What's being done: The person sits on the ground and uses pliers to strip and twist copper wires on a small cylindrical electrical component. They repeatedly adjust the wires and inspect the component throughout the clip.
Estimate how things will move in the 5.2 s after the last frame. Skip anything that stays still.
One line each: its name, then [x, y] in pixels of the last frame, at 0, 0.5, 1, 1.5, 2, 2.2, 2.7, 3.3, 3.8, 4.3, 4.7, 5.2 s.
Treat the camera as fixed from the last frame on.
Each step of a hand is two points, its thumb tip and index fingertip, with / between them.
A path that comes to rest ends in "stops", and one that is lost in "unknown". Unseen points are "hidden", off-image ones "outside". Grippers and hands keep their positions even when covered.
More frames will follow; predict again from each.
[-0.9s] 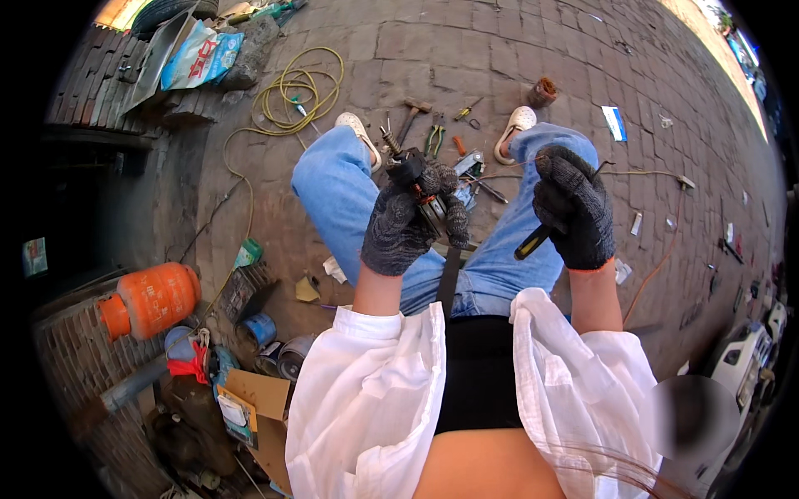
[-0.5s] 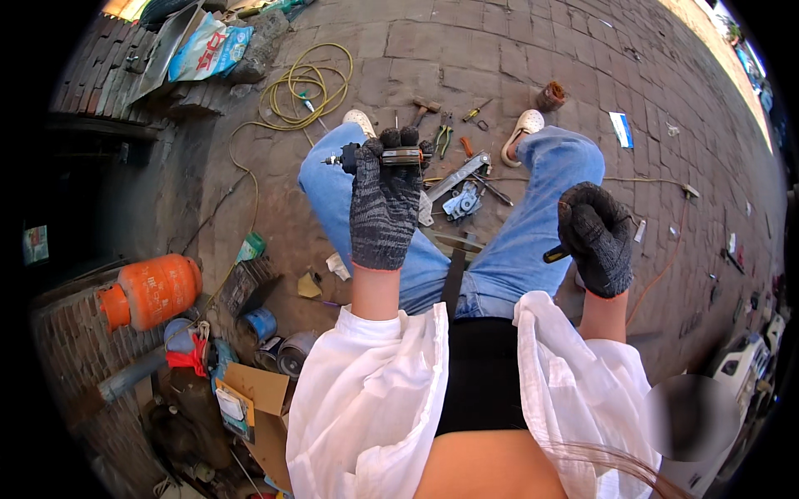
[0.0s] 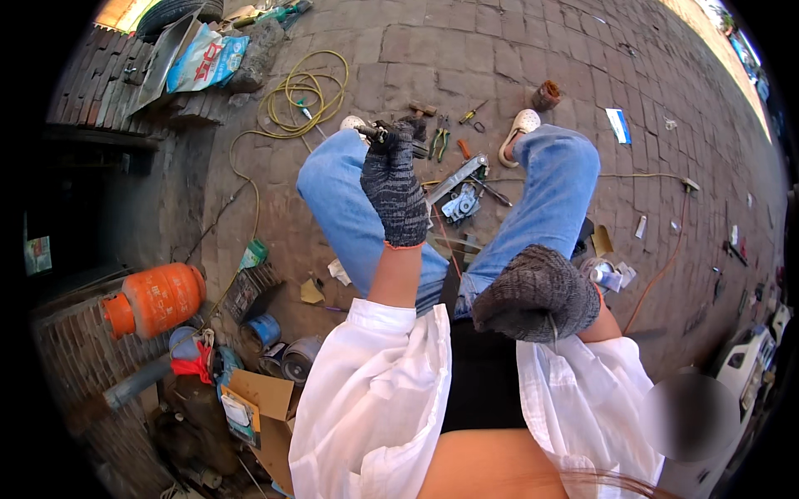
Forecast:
small motor armature with copper windings: [397, 137] [355, 151] [427, 159] [460, 179] [446, 175] [405, 186] [406, 164] [418, 150] [423, 156] stops
bent-tip screwdriver with black and yellow handle: [584, 246] [598, 250] [573, 246] [528, 214] [628, 162] [684, 184] [618, 171] [451, 250] [418, 118] [446, 123] [461, 126] [473, 129]
left hand: [406, 138]/[404, 127] [331, 147]/[347, 131] [412, 144]/[428, 144] [469, 190]/[461, 173] [446, 181]/[440, 163] [412, 182]/[403, 173] [414, 168]/[412, 158] [422, 164]/[405, 139] [426, 168]/[423, 156] [401, 157]/[399, 158] [414, 177]/[412, 177] [428, 179]/[419, 181]
right hand: [517, 313]/[498, 289] [642, 220]/[632, 198] [587, 215]/[571, 186] [505, 151]/[482, 152] [679, 91]/[656, 69] [765, 153]/[747, 127] [636, 107]/[610, 92] [472, 275]/[467, 266] [462, 134]/[457, 136] [455, 146]/[455, 145] [481, 123]/[487, 116] [491, 119]/[485, 118]

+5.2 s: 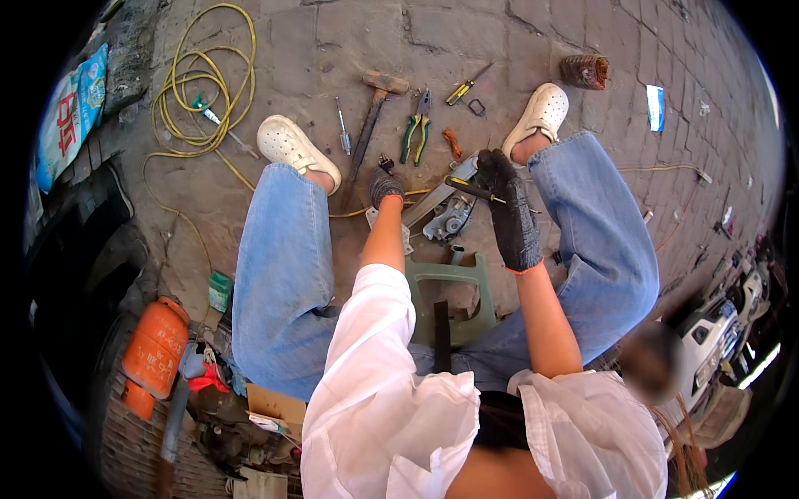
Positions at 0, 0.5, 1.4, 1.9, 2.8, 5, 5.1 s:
small motor armature with copper windings: [388, 171] [426, 226] [419, 477] outside outside stops
bent-tip screwdriver with black and yellow handle: [477, 191] [476, 232] [501, 422] [501, 492] outside outside outside
left hand: [397, 175]/[385, 174] [420, 192]/[430, 190] [380, 392]/[404, 371] outside outside outside outside
right hand: [513, 183]/[498, 157] [504, 227]/[482, 196] [507, 414]/[489, 398] [499, 493]/[490, 491] outside outside outside

